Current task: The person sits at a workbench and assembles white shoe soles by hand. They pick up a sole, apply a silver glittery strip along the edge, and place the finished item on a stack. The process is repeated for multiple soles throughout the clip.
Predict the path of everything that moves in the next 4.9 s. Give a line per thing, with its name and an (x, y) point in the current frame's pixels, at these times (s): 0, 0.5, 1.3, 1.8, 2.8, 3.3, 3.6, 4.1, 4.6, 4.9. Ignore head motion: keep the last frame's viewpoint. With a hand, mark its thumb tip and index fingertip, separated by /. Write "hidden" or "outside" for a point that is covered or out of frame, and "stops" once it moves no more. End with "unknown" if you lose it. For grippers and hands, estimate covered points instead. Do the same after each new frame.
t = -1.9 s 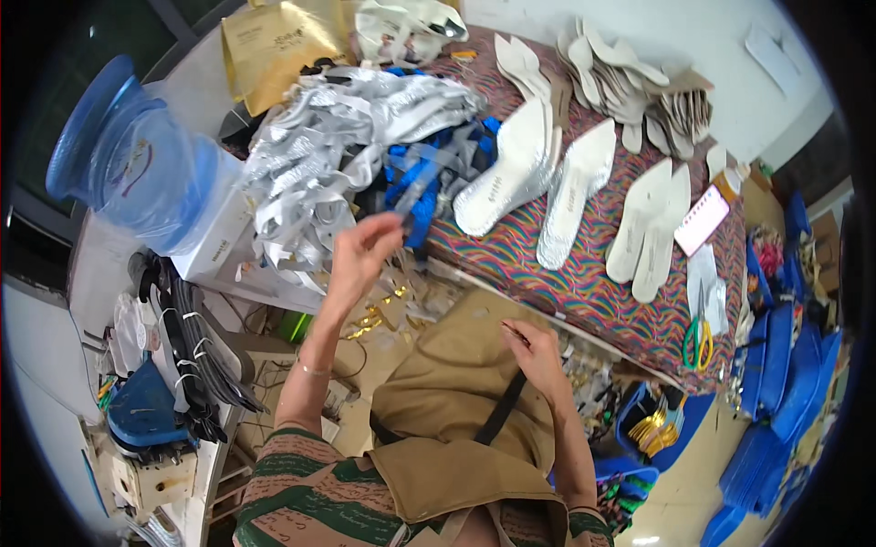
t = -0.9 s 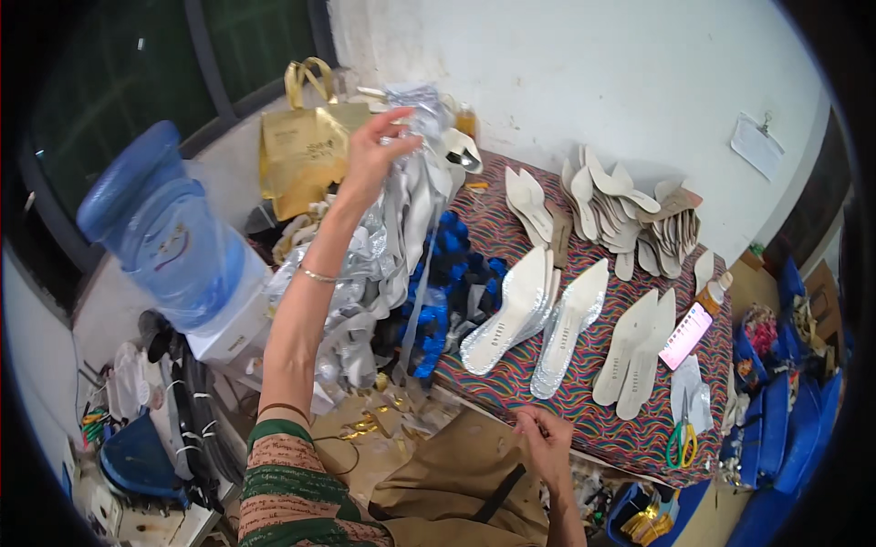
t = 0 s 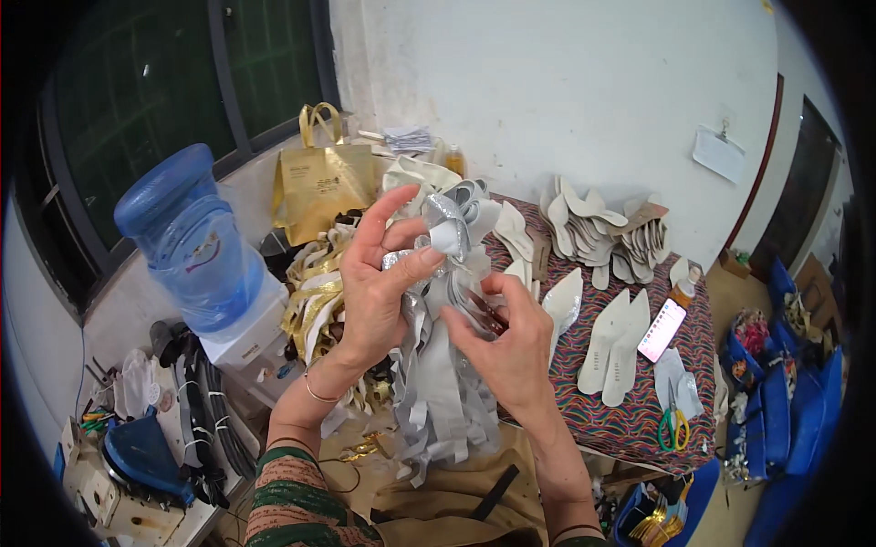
large bundle of silver strips: (441, 342) (468, 342) (462, 334) (466, 354) (273, 301) (289, 297) (297, 295) (310, 293) (456, 338) (456, 338)
small bunch of long silver strips: hidden hidden hidden hidden (566, 531) outside (600, 546) outside outside (684, 523)
small dark thread snips: (489, 312) (531, 312) (548, 372) (702, 385) hidden hidden hidden hidden hidden hidden
left hand: (440, 253)/(415, 189) (477, 294)/(479, 257) (446, 260)/(452, 257) (357, 249)/(356, 236) (216, 179)/(221, 177) unknown
right hand: (450, 314)/(479, 290) (497, 316)/(503, 300) (522, 363)/(529, 350) (685, 372)/(685, 366) (723, 546)/outside unknown

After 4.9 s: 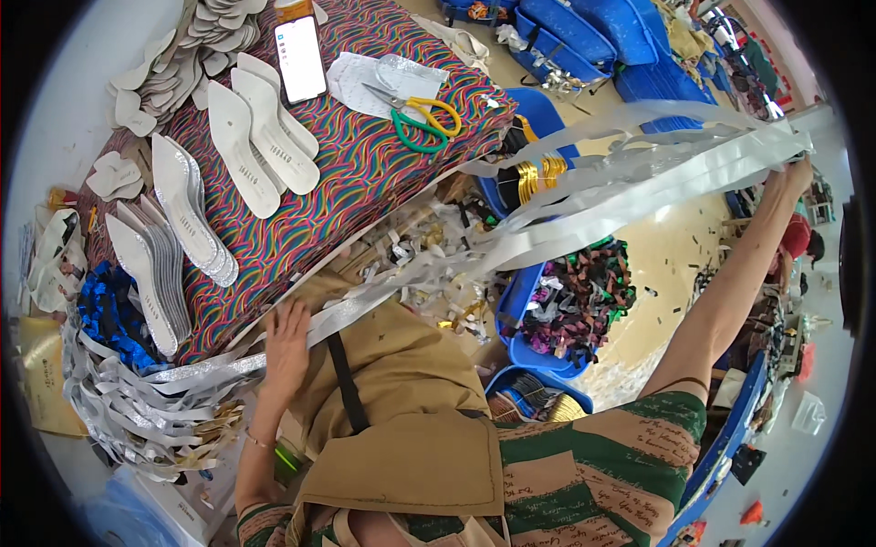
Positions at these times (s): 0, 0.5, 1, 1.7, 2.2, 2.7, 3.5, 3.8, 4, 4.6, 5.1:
small bunch of long silver strips: (561, 219) (508, 224) (443, 273) (484, 194) (454, 206) (420, 212) (371, 223) (351, 273) (343, 286) (434, 291) (398, 302)
small dark thread snips: hidden hidden hidden (654, 145) (618, 144) (568, 134) (490, 169) (605, 127) (607, 140) (585, 169) (583, 176)
left hand: (303, 337)/(307, 308) (219, 404)/(208, 386) (53, 404)/(52, 401) (271, 227)/(280, 204) (405, 223)/(399, 202) (351, 201)/(381, 161) (289, 208)/(369, 145) (190, 413)/(205, 356) (152, 454)/(150, 433) (255, 460)/(258, 461) (269, 461)/(272, 465)
right hand: (803, 140)/(797, 126) (785, 145)/(784, 140) (763, 130)/(768, 120) (611, 142)/(605, 100) (576, 142)/(565, 108) (528, 160)/(510, 130) (460, 214)/(429, 183) (565, 159)/(546, 134) (575, 168)/(556, 149) (572, 185)/(561, 180) (569, 182)/(562, 171)

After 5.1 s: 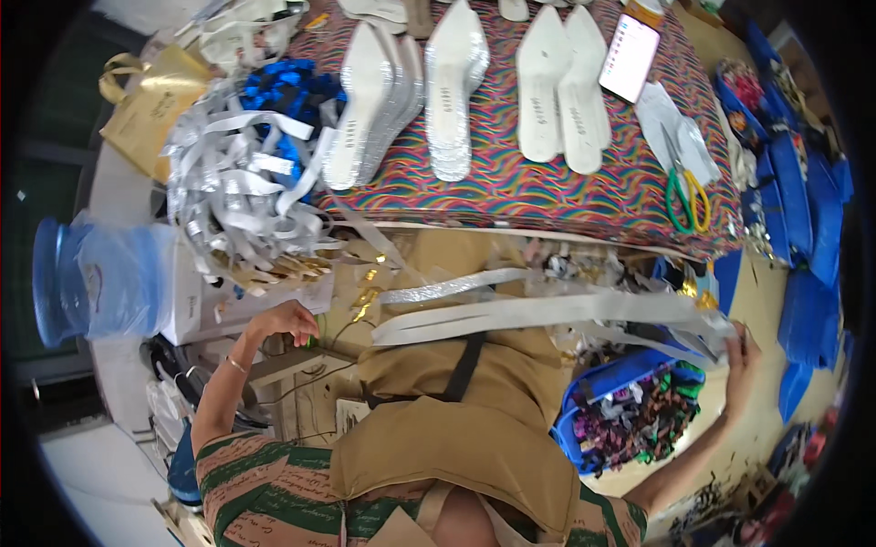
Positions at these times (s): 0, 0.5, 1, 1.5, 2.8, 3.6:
small bunch of long silver strips: (547, 309) (603, 303) (594, 313) (596, 311) (746, 378) (774, 366)
small dark thread snips: (753, 347) (747, 350) (734, 347) (744, 334) hidden hidden
left hand: (316, 333)/(314, 337) (470, 309)/(477, 294) (392, 294)/(395, 292) (386, 299)/(388, 296) (425, 288)/(426, 277) (567, 283)/(571, 283)
right hand: (733, 337)/(735, 324) (734, 343)/(734, 326) (717, 345)/(715, 325) (731, 328)/(728, 317) unknown

